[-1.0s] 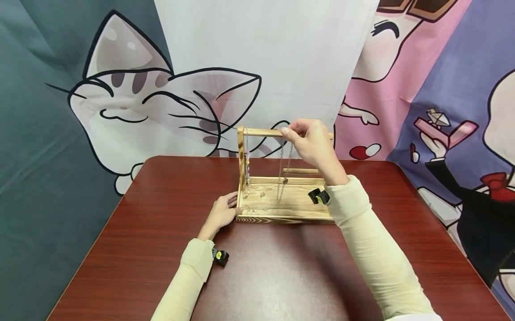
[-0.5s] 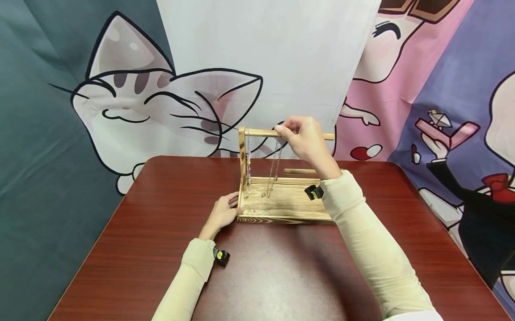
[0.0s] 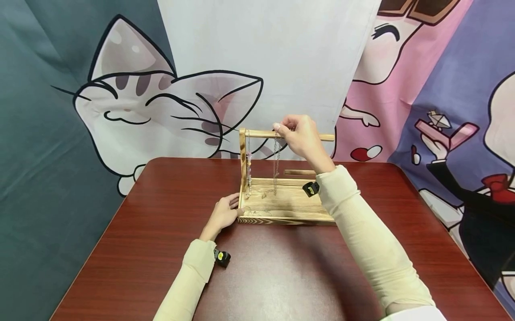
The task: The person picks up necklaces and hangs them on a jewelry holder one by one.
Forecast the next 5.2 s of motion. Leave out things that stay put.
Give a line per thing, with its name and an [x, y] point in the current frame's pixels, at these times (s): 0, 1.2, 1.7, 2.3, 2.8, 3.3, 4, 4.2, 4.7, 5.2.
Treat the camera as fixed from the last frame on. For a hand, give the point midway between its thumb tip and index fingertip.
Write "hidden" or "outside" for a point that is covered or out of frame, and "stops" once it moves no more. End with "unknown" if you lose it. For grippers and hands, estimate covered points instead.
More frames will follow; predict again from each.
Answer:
silver link chain necklace: [277, 166] [289, 165] [296, 166] [307, 166] [309, 165] [314, 165] [323, 164] [323, 163] [329, 162] [327, 163]
right hand: [275, 128] [293, 131] [302, 134] [313, 132] [318, 131] [324, 129] [333, 128] [335, 128] [341, 127] [341, 125]

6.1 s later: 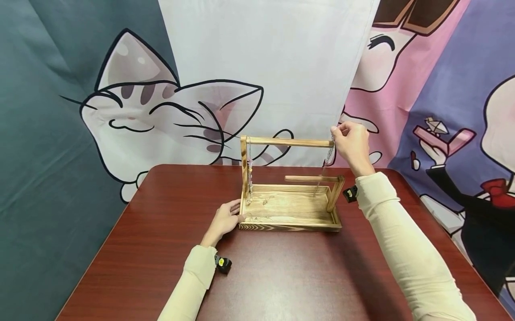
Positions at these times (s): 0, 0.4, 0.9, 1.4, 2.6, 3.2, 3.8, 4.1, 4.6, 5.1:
silver link chain necklace: [325, 166] [321, 166] [306, 168] [298, 167] [272, 170] [264, 172] [255, 171] stops
right hand: [334, 129] [329, 131] [313, 132] [301, 134] [270, 136] [260, 136] [254, 135] [254, 136] [254, 138] [257, 147]

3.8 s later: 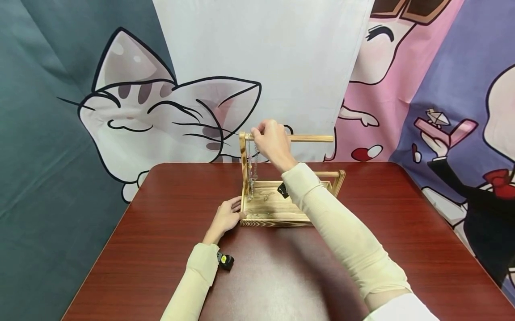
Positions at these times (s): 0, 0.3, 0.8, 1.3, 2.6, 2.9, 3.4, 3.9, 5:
right hand: [252, 132] [253, 133] [253, 135] [256, 144] [252, 215] [250, 215] [254, 217] [255, 217] [269, 214]

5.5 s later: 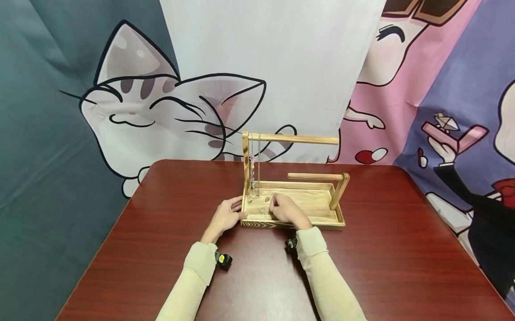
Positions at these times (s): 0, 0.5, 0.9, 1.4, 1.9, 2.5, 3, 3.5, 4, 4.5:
thin fine chain necklace: [266, 211] [268, 211] [270, 211] [272, 212] [273, 212] [277, 208] [279, 207] [281, 203] [276, 199] [269, 190]
right hand: [273, 210] [272, 209] [276, 211] [279, 212] [281, 214] [284, 207] [284, 204] [289, 200] [275, 183] [271, 169]

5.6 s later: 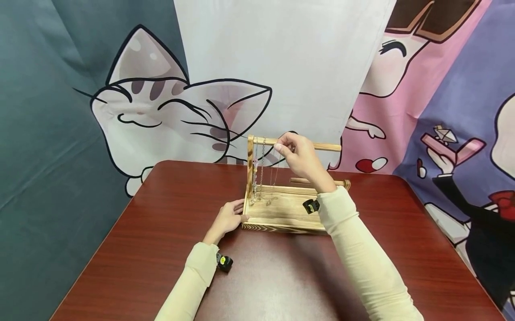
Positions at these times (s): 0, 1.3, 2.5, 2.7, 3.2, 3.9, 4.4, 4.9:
thin fine chain necklace: [274, 175] [284, 167] [305, 169] [312, 169] [325, 169] [341, 172] stops
right hand: [276, 147] [288, 134] [310, 140] [318, 141] [332, 144] [350, 147] [354, 145] [352, 139]

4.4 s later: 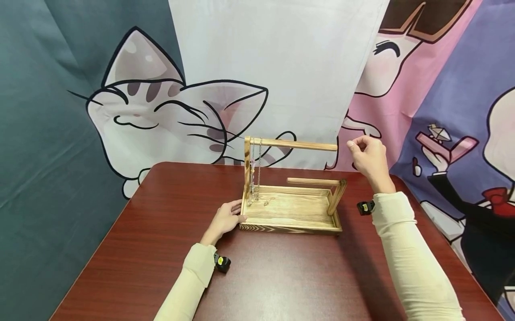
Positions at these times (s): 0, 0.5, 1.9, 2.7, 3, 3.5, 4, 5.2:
thin fine chain necklace: [340, 170] [338, 168] [319, 163] [302, 163] [291, 164] [277, 165] [265, 164] [269, 165]
right hand: [350, 144] [348, 138] [327, 132] [308, 131] [297, 131] [280, 131] [268, 132] [271, 136]

